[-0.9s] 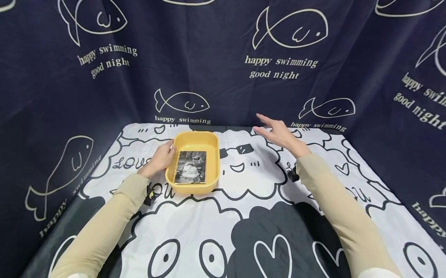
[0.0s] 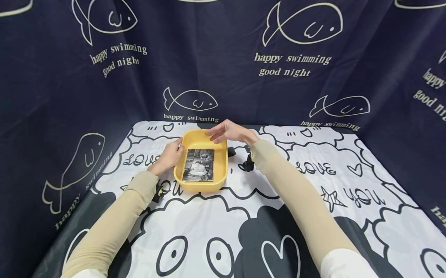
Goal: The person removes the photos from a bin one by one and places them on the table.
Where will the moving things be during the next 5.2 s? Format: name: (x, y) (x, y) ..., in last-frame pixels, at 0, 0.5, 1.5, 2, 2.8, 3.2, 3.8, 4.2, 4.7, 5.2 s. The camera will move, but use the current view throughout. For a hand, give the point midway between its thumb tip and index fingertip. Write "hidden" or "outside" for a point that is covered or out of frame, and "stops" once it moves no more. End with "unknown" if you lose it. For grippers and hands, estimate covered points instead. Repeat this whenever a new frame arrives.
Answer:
dark black-and-white photo of a figure in a white dress: (199, 165) (199, 165) (199, 165) (198, 165) (199, 165) (199, 166) (199, 164) (199, 162) (200, 159) (208, 143)
right hand: (215, 139) (211, 145) (211, 149) (210, 152) (212, 153) (210, 154) (211, 154) (209, 149) (209, 144) (219, 128)

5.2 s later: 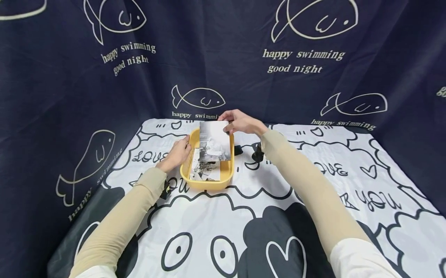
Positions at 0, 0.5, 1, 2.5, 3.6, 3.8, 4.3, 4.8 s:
dark black-and-white photo of a figure in a white dress: (215, 141) (249, 136) (293, 144) (326, 161) stops
right hand: (226, 126) (260, 121) (304, 129) (334, 148) (340, 155) (332, 160) (298, 167) (266, 158)

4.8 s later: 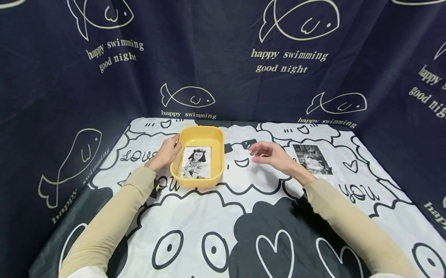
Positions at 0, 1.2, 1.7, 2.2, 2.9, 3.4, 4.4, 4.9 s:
light black-and-white photo of a long-haired woman: (197, 163) (197, 163) (197, 163) (197, 163) (196, 163) (196, 162) (195, 158) (196, 154)
right hand: (255, 155) (210, 138) (207, 142) (207, 147) (208, 152) (209, 152) (206, 145) (205, 140)

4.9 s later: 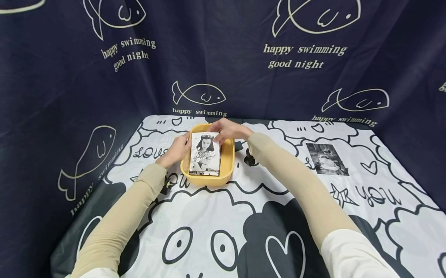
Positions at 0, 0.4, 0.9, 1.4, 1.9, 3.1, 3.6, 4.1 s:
light black-and-white photo of a long-haired woman: (206, 152) (210, 143) (231, 136) (264, 144) (288, 152) (293, 158) stops
right hand: (215, 138) (221, 130) (244, 121) (275, 129) (299, 138) (301, 146) (295, 142) (265, 130)

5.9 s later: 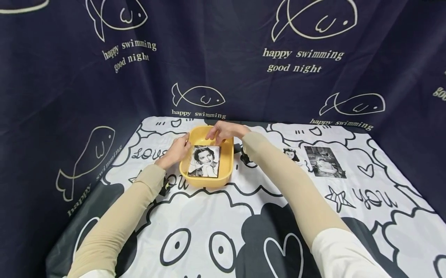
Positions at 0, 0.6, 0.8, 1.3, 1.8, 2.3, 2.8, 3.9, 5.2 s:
black-and-white close-up portrait photo: (205, 161) (205, 161) (205, 161) (205, 162) (205, 162) (205, 162) (204, 160) (208, 156) (253, 146)
right hand: (216, 142) (216, 146) (216, 148) (218, 151) (217, 151) (216, 151) (216, 150) (216, 142) (265, 134)

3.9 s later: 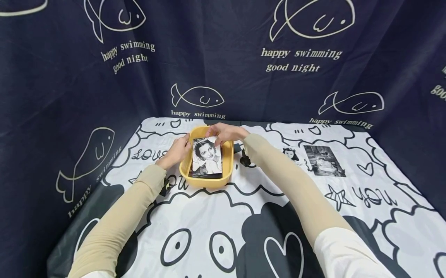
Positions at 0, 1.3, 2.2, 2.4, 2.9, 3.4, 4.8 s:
black-and-white close-up portrait photo: (207, 156) (252, 145) (258, 159) (258, 160) (254, 164) stops
color photo of figures against a blue sky: (206, 175) (206, 175) (206, 175) (206, 175) (206, 175) (206, 175) (205, 163)
right hand: (216, 142) (264, 133) (269, 148) (269, 149) (264, 146) (241, 131) (216, 150)

